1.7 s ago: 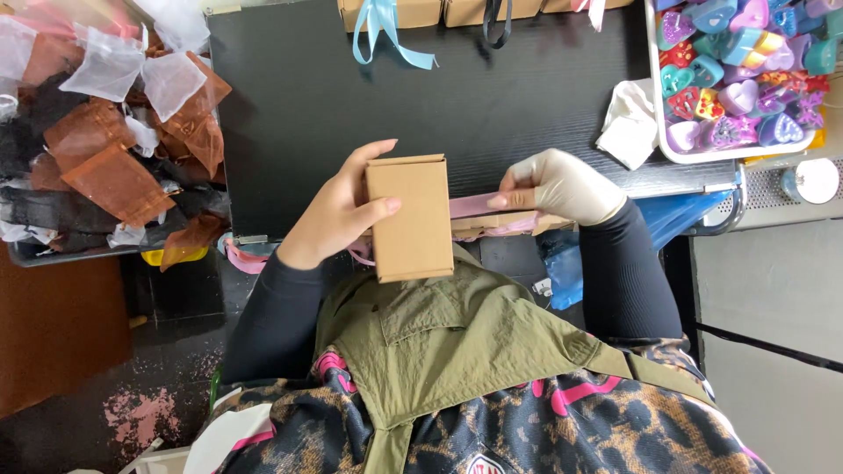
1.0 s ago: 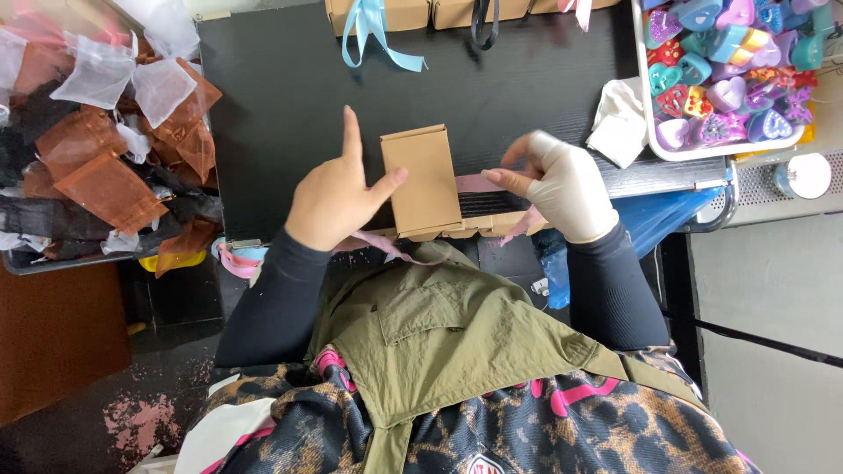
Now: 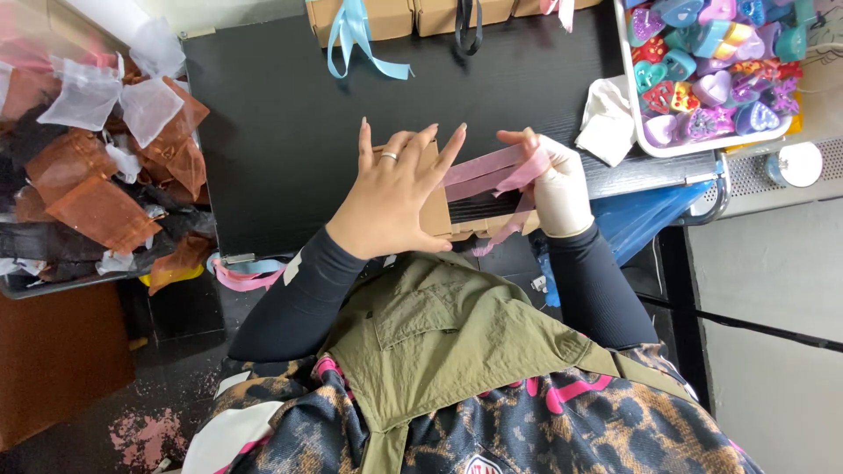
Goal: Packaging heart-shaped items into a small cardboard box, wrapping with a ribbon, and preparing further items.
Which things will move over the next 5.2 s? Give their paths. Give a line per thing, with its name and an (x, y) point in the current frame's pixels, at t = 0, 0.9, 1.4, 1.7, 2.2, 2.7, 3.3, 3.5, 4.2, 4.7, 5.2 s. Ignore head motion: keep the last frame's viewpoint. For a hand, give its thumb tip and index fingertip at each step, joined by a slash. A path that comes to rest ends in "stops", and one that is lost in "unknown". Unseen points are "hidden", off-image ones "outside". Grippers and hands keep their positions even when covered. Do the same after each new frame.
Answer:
small closed cardboard box: (411, 188) (397, 193) (406, 184) (407, 182) (427, 170) (438, 180) (452, 199) (449, 200) (450, 206) (473, 213) (541, 161)
sheer pink ribbon: (485, 169) (509, 180) (521, 161) (528, 153) (483, 157) (457, 197) (442, 201) (443, 204) (438, 204) (450, 210) (502, 165)
left hand: (449, 250)/(459, 133) (430, 248)/(445, 182) (442, 235)/(446, 167) (448, 233)/(444, 166) (476, 184)/(476, 148) (451, 166)/(448, 108) (426, 192)/(429, 149) (419, 197)/(428, 152) (406, 201)/(418, 149) (388, 194)/(399, 178) (432, 239)/(445, 238)
right hand: (531, 135)/(502, 140) (601, 172)/(604, 126) (658, 150)/(663, 93) (682, 132)/(718, 80) (370, 262)/(350, 253) (458, 136)/(469, 116) (471, 165)/(473, 158) (459, 211)/(483, 200) (475, 221)/(474, 239) (518, 214)/(513, 233) (476, 208)/(480, 171)

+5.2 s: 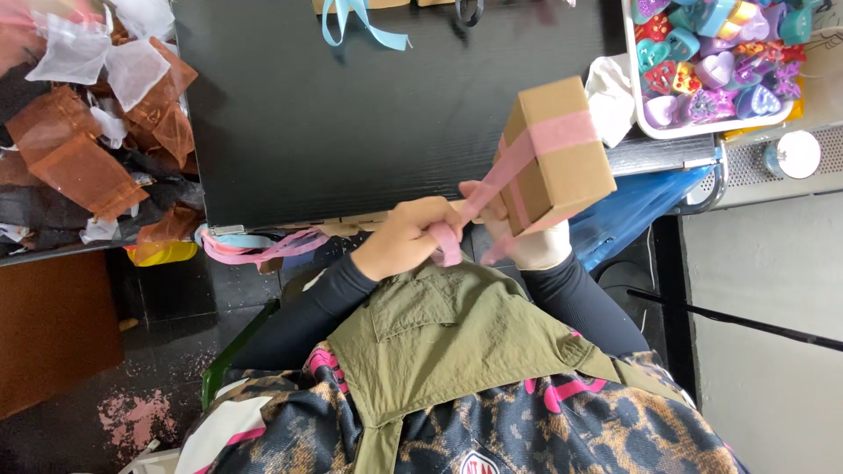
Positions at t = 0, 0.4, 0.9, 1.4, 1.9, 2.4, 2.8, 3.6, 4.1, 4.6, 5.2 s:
small closed cardboard box: (553, 155) (480, 175) (441, 179) (434, 172) (440, 175) (434, 179) (434, 179) (439, 185) (451, 186) (448, 174) (450, 170)
sheer pink ribbon: (514, 158) (484, 175) (441, 183) (436, 169) (444, 168) (453, 169) (431, 171) (439, 169) (445, 154) (447, 149) (452, 159)
left hand: (439, 231)/(453, 231) (429, 239)/(454, 202) (414, 188)/(386, 137) (415, 177)/(367, 120) (422, 179)/(393, 138) (450, 208)/(443, 173) (304, 103)/(305, 81) (452, 183)/(428, 172) (453, 161)/(435, 174) (447, 162)/(435, 165) (450, 172)/(432, 162)
right hand: (485, 201)/(490, 164) (541, 183)/(506, 192) (483, 185)/(492, 196) (478, 165)/(499, 180) (479, 139)/(497, 164) (478, 143)/(492, 168) (475, 142)/(488, 170) (489, 158)/(499, 179) (473, 218)/(482, 205) (450, 187)/(454, 168) (539, 280)/(545, 277)

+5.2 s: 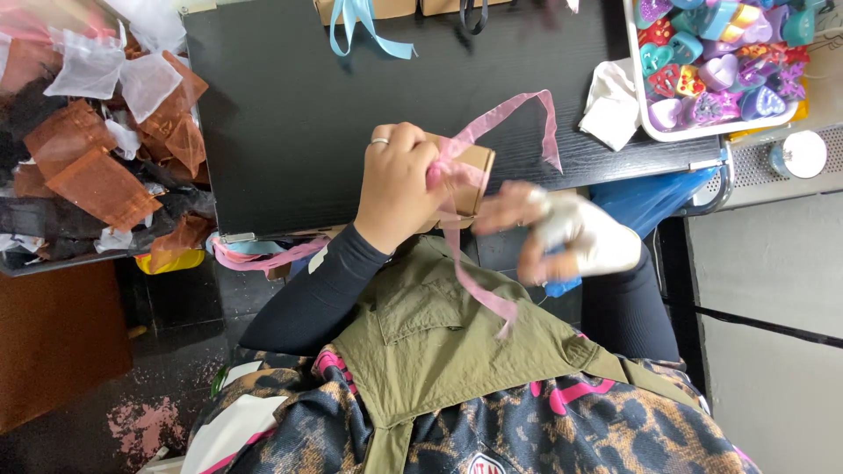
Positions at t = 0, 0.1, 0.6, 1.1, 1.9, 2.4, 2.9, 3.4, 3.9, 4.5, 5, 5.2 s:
small closed cardboard box: (447, 174) (449, 178) (434, 178) (434, 187) (440, 193) stops
sheer pink ribbon: (449, 163) (448, 169) (434, 178) (432, 188) (426, 199) (424, 198) (422, 208) (425, 206) (442, 189) (441, 197) (450, 196) (451, 197)
left hand: (447, 176)/(429, 167) (465, 197)/(440, 162) (431, 198)/(395, 130) (387, 189)/(372, 200) (385, 212)/(367, 224) (386, 221)/(389, 237) (401, 231)/(416, 218) (407, 226)/(420, 213) (436, 199)/(459, 180) (439, 196)/(424, 191) (449, 206)/(448, 155) (449, 206)/(449, 160)
right hand: (536, 283)/(543, 280) (515, 209)/(515, 194) (469, 201)/(487, 184) (475, 187)/(491, 188) (477, 213)/(458, 192) (481, 208)/(441, 186) (486, 208)/(458, 194) (486, 205)/(458, 192) (485, 202)/(453, 185) (493, 199)/(468, 186) (501, 172)/(514, 192) (494, 143)/(494, 167)

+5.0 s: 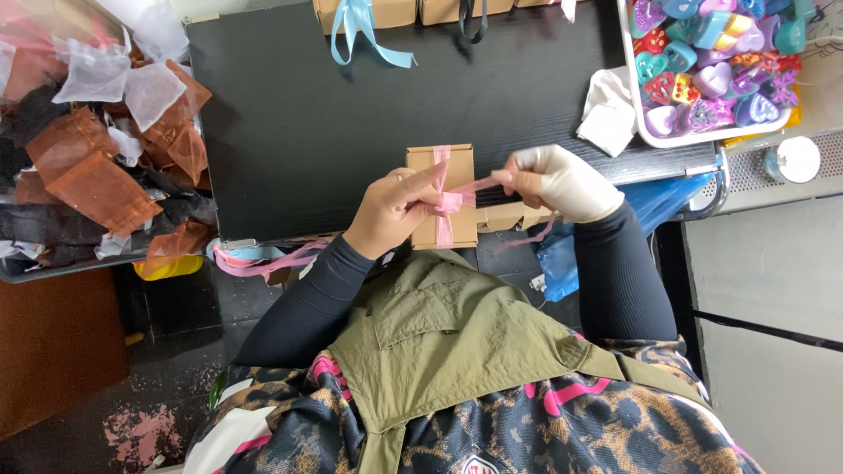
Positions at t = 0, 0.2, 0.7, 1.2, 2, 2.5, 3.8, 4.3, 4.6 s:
small closed cardboard box: (441, 196) (441, 196) (441, 196) (433, 182) (447, 189) (448, 190) (442, 182) (308, 148) (228, 63)
sheer pink ribbon: (448, 200) (451, 201) (450, 201) (432, 185) (454, 192) (452, 185) (444, 186) (306, 133) (216, 45)
left hand: (447, 210)/(446, 160) (448, 211)/(447, 165) (446, 208)/(445, 164) (437, 193)/(421, 125) (457, 201)/(457, 199) (461, 199)/(453, 163) (417, 220)/(401, 175) (335, 189)/(331, 159) (297, 119)/(263, 57)
right hand: (498, 177)/(511, 197) (491, 148)/(491, 172) (495, 208)/(506, 213) (431, 192)/(432, 203) (459, 195)/(477, 191) (468, 192)/(476, 194) (490, 171)/(492, 169) (537, 149)/(518, 152) (540, 144)/(523, 146)

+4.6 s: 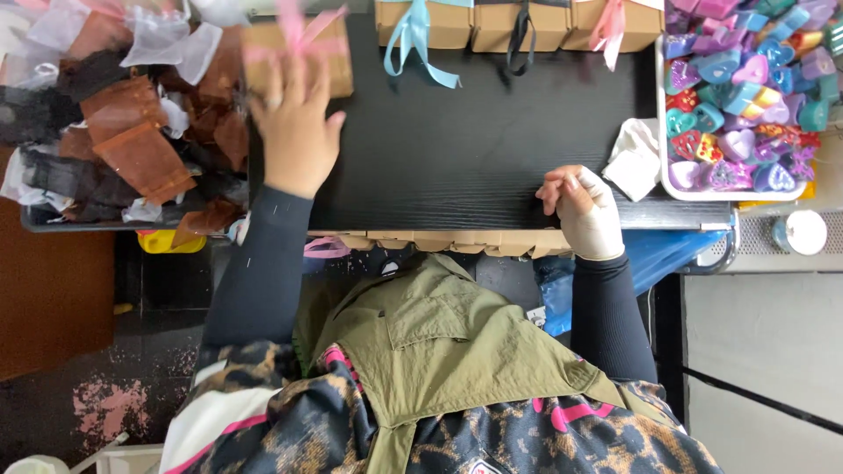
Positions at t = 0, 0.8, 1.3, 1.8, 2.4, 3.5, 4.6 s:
small closed cardboard box: (298, 58) (326, 8) (324, 27) stops
sheer pink ribbon: (298, 39) outside (324, 33) stops
open cardboard box with lid flaps: hidden hidden hidden hidden (442, 245) (439, 145) (415, 134)
blue plastic bag: (639, 261) (639, 261) (639, 261) (639, 261) (639, 261) (639, 261) (621, 265)
left hand: (341, 120)/(323, 58) (365, 64)/(369, 11) (373, 116)/(339, 41) (379, 178)/(374, 133) (390, 173)/(387, 134) (416, 186)/(413, 141) (505, 303)/(513, 284)
right hand: (568, 179)/(551, 179) (568, 181)/(552, 180) (575, 229)/(562, 245) (486, 253)/(478, 243) (477, 237)/(468, 241) (582, 241)/(565, 256) (537, 256)/(524, 255)

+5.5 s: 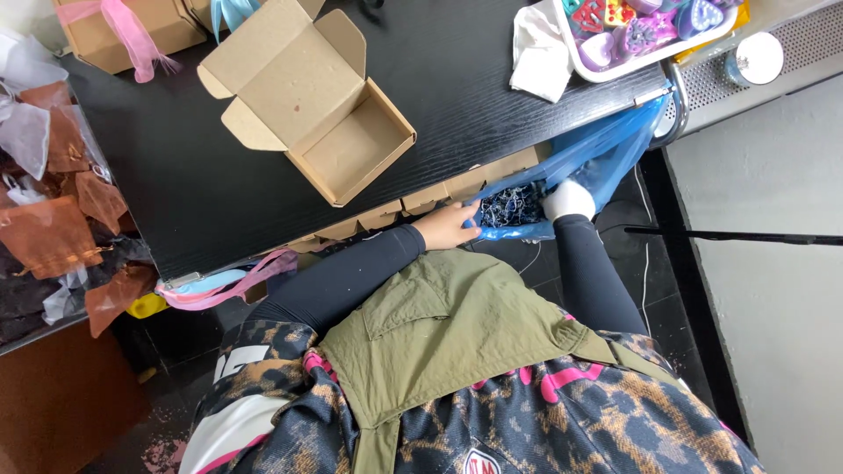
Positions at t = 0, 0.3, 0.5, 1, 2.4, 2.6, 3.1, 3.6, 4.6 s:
handful of dark shredded paper: (516, 205) (508, 207) (488, 208) (495, 205) (611, 161) (572, 164) (493, 224) (424, 225) hidden
blue plastic bag: (580, 169) (579, 167) (579, 164) (575, 162) (551, 173) (547, 178) (572, 161) stops
left hand: (479, 231)/(478, 200) (478, 231)/(478, 196) (480, 232)/(471, 209) (484, 228)/(476, 201) (474, 218)/(473, 227) (478, 226)/(483, 219) (463, 169)/(496, 183) (417, 163)/(454, 166) (356, 162)/(393, 130)
right hand: (544, 194)/(558, 190) (521, 214)/(528, 200) (496, 219)/(489, 193) (498, 197)/(489, 190) (634, 125)/(615, 141) (595, 141)/(559, 153) (494, 189)/(504, 209) (414, 185)/(399, 154) (404, 296)/(378, 215)

